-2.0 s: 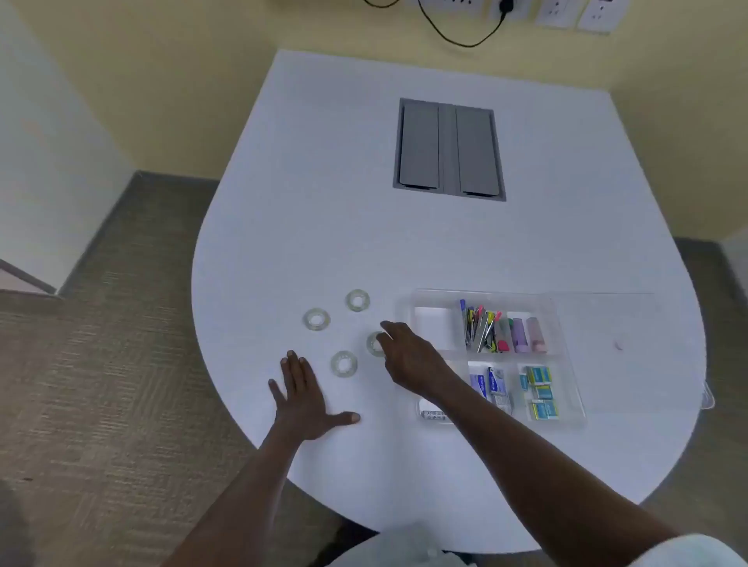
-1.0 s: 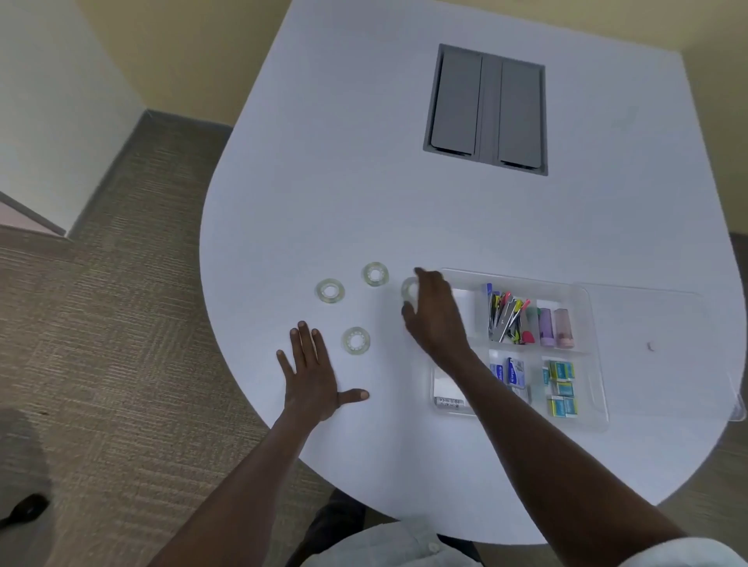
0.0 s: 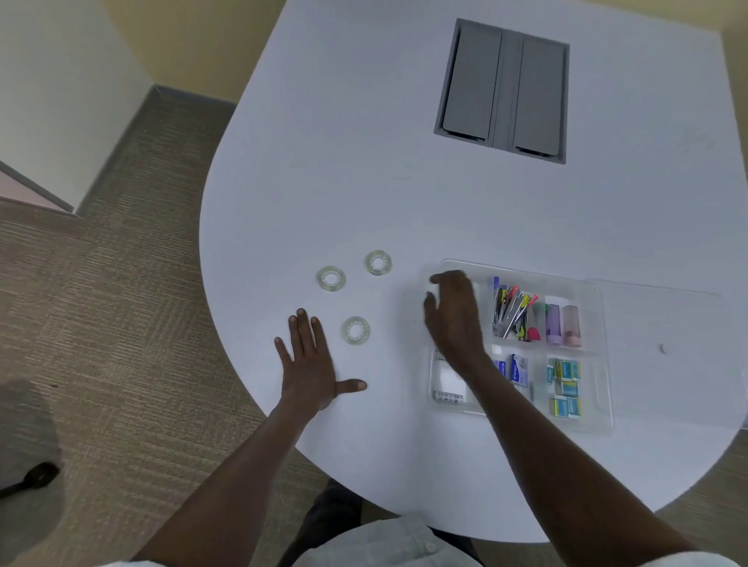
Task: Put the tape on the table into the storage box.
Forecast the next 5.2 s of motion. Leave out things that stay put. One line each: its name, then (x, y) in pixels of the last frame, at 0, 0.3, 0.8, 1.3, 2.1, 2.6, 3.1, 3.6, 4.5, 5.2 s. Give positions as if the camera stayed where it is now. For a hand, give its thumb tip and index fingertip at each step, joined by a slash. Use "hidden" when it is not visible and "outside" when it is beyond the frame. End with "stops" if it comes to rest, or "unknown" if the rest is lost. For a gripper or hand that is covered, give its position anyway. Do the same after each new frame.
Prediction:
clear tape roll: (356, 330) (356, 330) (365, 317) (462, 291) hidden hidden (450, 316) stops
clear tape roll: (378, 262) (378, 262) (378, 262) (378, 262) (378, 262) (378, 262) (378, 262) (378, 262) (381, 268) (455, 290)
right hand: (436, 299)/(435, 284) (364, 353)/(349, 319) (372, 329)/(357, 305) (456, 299)/(467, 280) (457, 313)/(463, 297) (442, 325)/(454, 305) (467, 309)/(459, 300) (456, 291)/(456, 282) (394, 276)/(379, 262) (457, 293)/(473, 273)

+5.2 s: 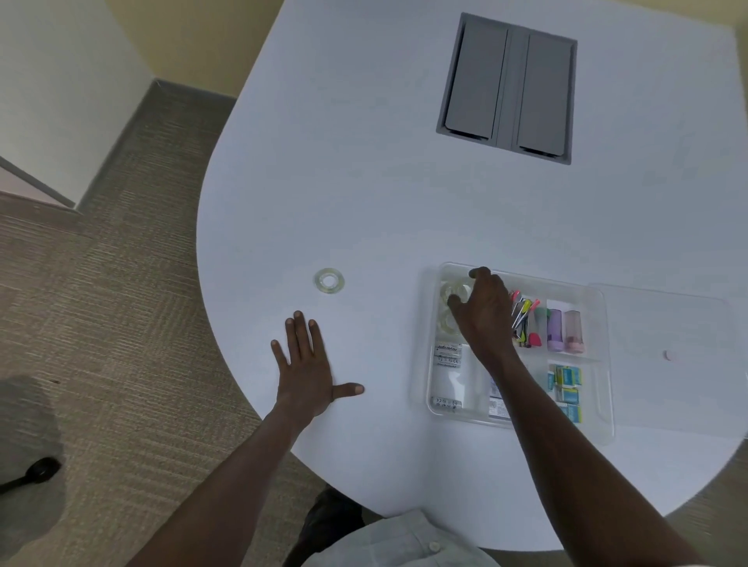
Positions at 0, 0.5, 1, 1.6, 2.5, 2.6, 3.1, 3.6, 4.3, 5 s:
clear tape roll: (330, 281) (330, 281) (330, 281) (330, 281) (385, 278) (413, 276) (460, 309) (455, 319) (451, 318) hidden
right hand: (456, 298)/(472, 277) (447, 298)/(463, 282) (455, 289)/(469, 271) (348, 290)/(322, 266) (387, 296)/(387, 261) (412, 295)/(420, 260) (460, 326)/(466, 297) (468, 329)/(453, 305) (437, 327)/(468, 289) (435, 327)/(468, 282)

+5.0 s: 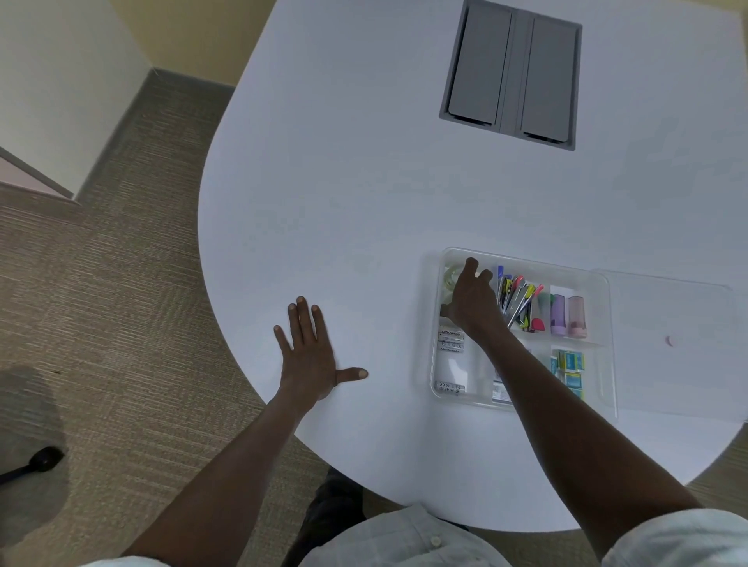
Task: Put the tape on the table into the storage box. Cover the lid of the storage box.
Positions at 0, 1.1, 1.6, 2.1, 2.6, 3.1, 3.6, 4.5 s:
clear plastic lid: (672, 344) (672, 344) (672, 344) (670, 344) (700, 340) (707, 223) (617, 184) (505, 327)
left hand: (370, 369)/(310, 307) (444, 318)/(410, 290) (561, 334)/(536, 307) (571, 340)/(541, 306) (571, 318)/(547, 282) (588, 288)/(563, 256) (502, 241)/(503, 262) (431, 350)/(428, 337)
right hand: (439, 313)/(472, 267) (563, 321)/(565, 323) (628, 366)/(631, 370) (622, 377)/(620, 380) (655, 393)/(666, 387) outside outside (615, 393)/(615, 385)

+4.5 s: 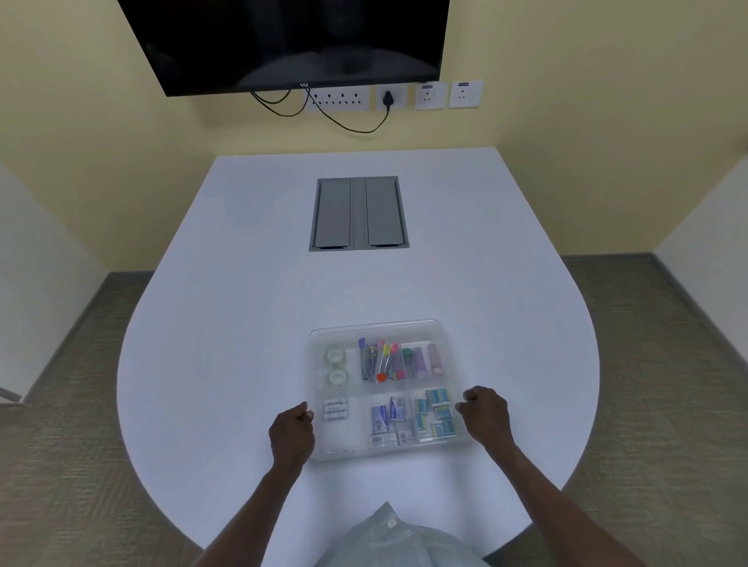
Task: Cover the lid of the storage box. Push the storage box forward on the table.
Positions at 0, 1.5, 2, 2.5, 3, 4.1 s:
left hand: (306, 417)/(307, 409) (364, 448)/(315, 374) (361, 452)/(315, 374) (351, 415)/(331, 331) (350, 417)/(342, 335) (356, 397)/(325, 343)
right hand: (460, 408)/(463, 402) (426, 429)/(456, 358) (426, 432)/(448, 359) (422, 388)/(420, 318) (424, 390)/(413, 324) (412, 379)/(421, 332)

